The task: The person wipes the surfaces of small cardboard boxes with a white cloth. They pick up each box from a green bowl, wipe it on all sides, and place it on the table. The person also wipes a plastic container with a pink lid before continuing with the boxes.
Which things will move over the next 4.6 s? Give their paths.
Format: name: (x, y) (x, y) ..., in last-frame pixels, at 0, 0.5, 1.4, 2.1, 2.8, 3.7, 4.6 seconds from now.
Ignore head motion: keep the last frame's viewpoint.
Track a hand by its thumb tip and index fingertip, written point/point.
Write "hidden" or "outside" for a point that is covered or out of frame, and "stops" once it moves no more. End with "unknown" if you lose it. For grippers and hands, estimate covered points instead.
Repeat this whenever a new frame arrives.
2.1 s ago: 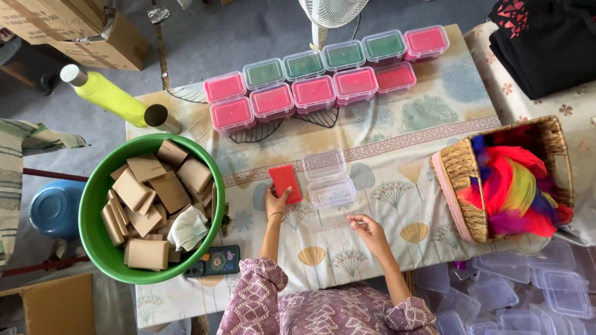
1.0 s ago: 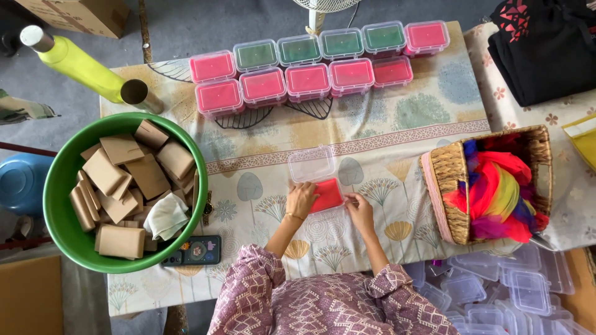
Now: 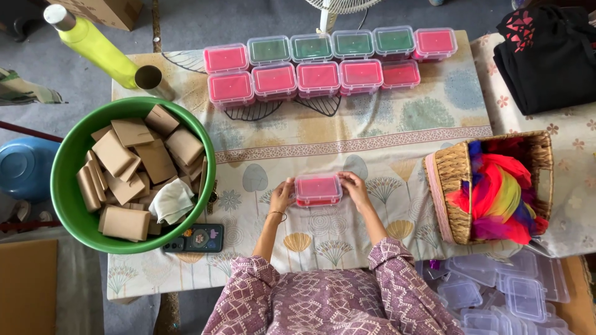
white cloth: (171, 201) (171, 201) (176, 200) (317, 226) (328, 180) (307, 191) (347, 194)
left hand: (289, 180)/(294, 178) (298, 188)/(294, 178) (174, 213)/(154, 203) (308, 218)/(308, 211) (307, 212)/(295, 174) (308, 208)/(296, 176) (310, 208)/(296, 171)
right hand: (340, 181)/(337, 174) (337, 183)/(336, 172) (363, 187)/(364, 181) (315, 222)/(310, 208) (324, 190)/(324, 178) (312, 201)/(301, 188) (356, 193)/(351, 183)

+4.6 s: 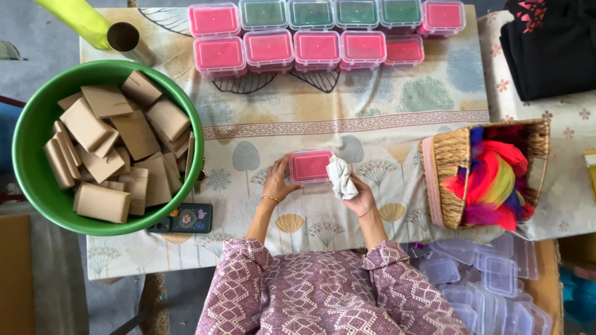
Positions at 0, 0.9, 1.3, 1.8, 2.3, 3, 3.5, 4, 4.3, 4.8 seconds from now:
white cloth: (341, 177) (352, 176) (356, 177) (336, 160) (310, 151) (325, 164) (335, 170) (334, 170) (336, 171) (337, 148)
left hand: (303, 191)/(289, 152) (303, 187)/(292, 152) (305, 185)/(270, 148) (327, 210)/(321, 188) (305, 187)/(280, 162) (302, 183)/(278, 158) (314, 188)/(299, 151) (311, 188)/(301, 160) (311, 186)/(302, 160) (316, 186)/(294, 158)
right hand: (351, 177)/(346, 166) (361, 174)/(357, 163) (366, 174)/(362, 162) (342, 166)/(336, 159) (308, 157)/(307, 147) (322, 178)/(319, 168) (337, 183)/(332, 172) (335, 182)/(331, 173) (335, 182)/(331, 173) (333, 161)/(331, 149)

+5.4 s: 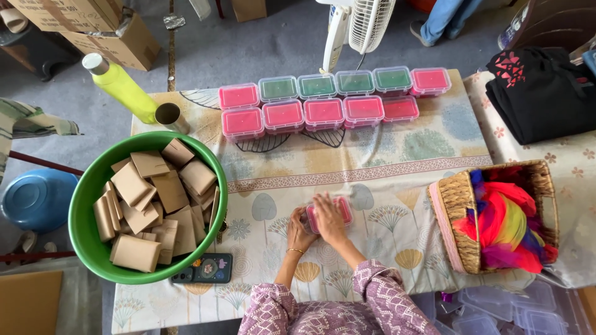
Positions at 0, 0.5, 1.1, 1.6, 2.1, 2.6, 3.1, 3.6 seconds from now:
red rectangular block: (329, 214) (327, 212) (326, 213) (331, 214) (326, 213) (330, 211) (350, 180) (399, 100)
clear lidded plastic container: (329, 215) (327, 213) (326, 214) (331, 215) (326, 214) (329, 212) (349, 181) (398, 100)
white cloth: (322, 202) (348, 203) (346, 191) (337, 213) (389, 210) (391, 211) (392, 203) (385, 210)
left hand: (325, 232)/(298, 207) (322, 231)/(299, 207) (320, 229)/(299, 205) (320, 231)/(302, 206) (310, 238)/(296, 204) (322, 231)/(321, 196) (340, 202)/(336, 177) (385, 131)/(385, 102)
right hand: (314, 208)/(313, 194) (343, 214)/(344, 195) (336, 196)/(343, 180) (330, 224)/(332, 205) (395, 211)/(398, 205) (387, 218)/(394, 209) (387, 211)/(394, 202) (381, 218)/(388, 209)

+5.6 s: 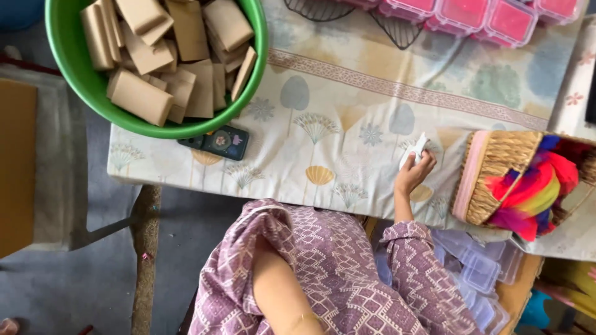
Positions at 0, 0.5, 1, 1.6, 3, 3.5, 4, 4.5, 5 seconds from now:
white cloth: (415, 151) (402, 143) (402, 148) (396, 152) (392, 152) (395, 148) (392, 151) (396, 154) (396, 145)
small brown cardboard box: (113, 20) (113, 20) (113, 20) (115, 23) (357, 106) (357, 116) (354, 117) (353, 129) (375, 144)
small brown cardboard box: (101, 33) (101, 33) (101, 33) (109, 34) (356, 132) (356, 132) (356, 132) (355, 137) (381, 150)
right hand: (412, 153)/(421, 151) (397, 149)/(405, 148) (398, 154)/(408, 150) (390, 159)/(398, 160) (387, 158)/(398, 155) (388, 154)/(399, 154) (385, 158)/(396, 156) (390, 158)/(402, 157) (389, 148)/(384, 139)

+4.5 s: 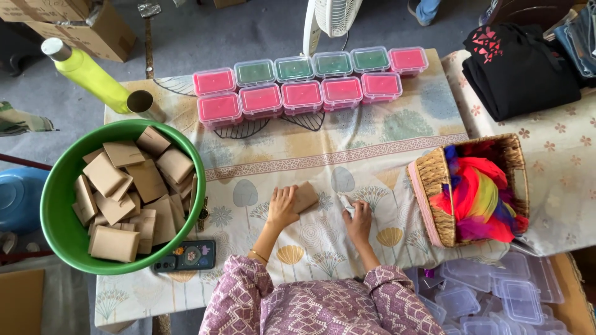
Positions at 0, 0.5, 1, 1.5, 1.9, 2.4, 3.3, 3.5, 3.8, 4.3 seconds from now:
white cloth: (346, 204) (339, 196) (331, 186) (322, 193) (316, 197) (321, 193) (330, 185) (316, 198) (328, 186) (320, 195)
small brown cardboard box: (301, 197) (320, 202) (323, 202) (299, 186) (262, 186) stops
small brown cardboard box: (304, 203) (327, 204) (328, 204) (330, 204) (329, 204) (327, 206) (314, 205) (320, 200) (313, 205) (311, 207)
left hand: (294, 213)/(297, 186) (323, 217)/(301, 196) (327, 219)/(305, 193) (302, 203)/(297, 191) (310, 217)/(304, 194) (320, 222)/(333, 213) (302, 209)/(306, 203) (299, 209)/(305, 203) (294, 206)/(306, 204) (294, 206)/(305, 207)
right hand: (344, 210)/(353, 205) (333, 200)/(332, 196) (329, 198)/(329, 190) (348, 194)/(329, 192) (346, 196)/(331, 196) (341, 200)/(338, 199) (326, 190)/(331, 177) (300, 209)/(300, 196) (310, 202)/(318, 180) (307, 213)/(311, 188)

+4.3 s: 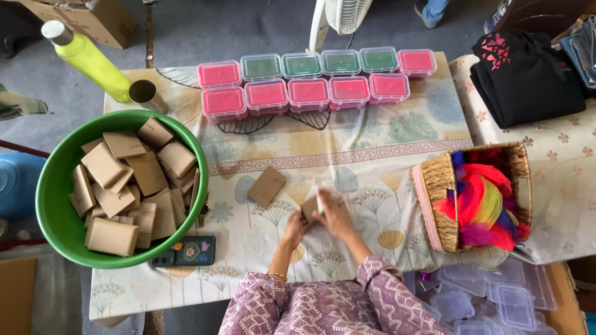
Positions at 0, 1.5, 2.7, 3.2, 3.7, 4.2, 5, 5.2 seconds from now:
white cloth: (324, 196) (342, 200) (326, 195) (341, 199) (323, 203) (322, 204) (332, 203) (321, 203)
right hand: (311, 214)/(315, 189) (338, 200)/(340, 192) (308, 220)/(323, 191) (331, 195)/(335, 189) (307, 218)/(310, 197) (306, 226)/(313, 199) (325, 206)/(331, 194) (306, 220)/(311, 196)

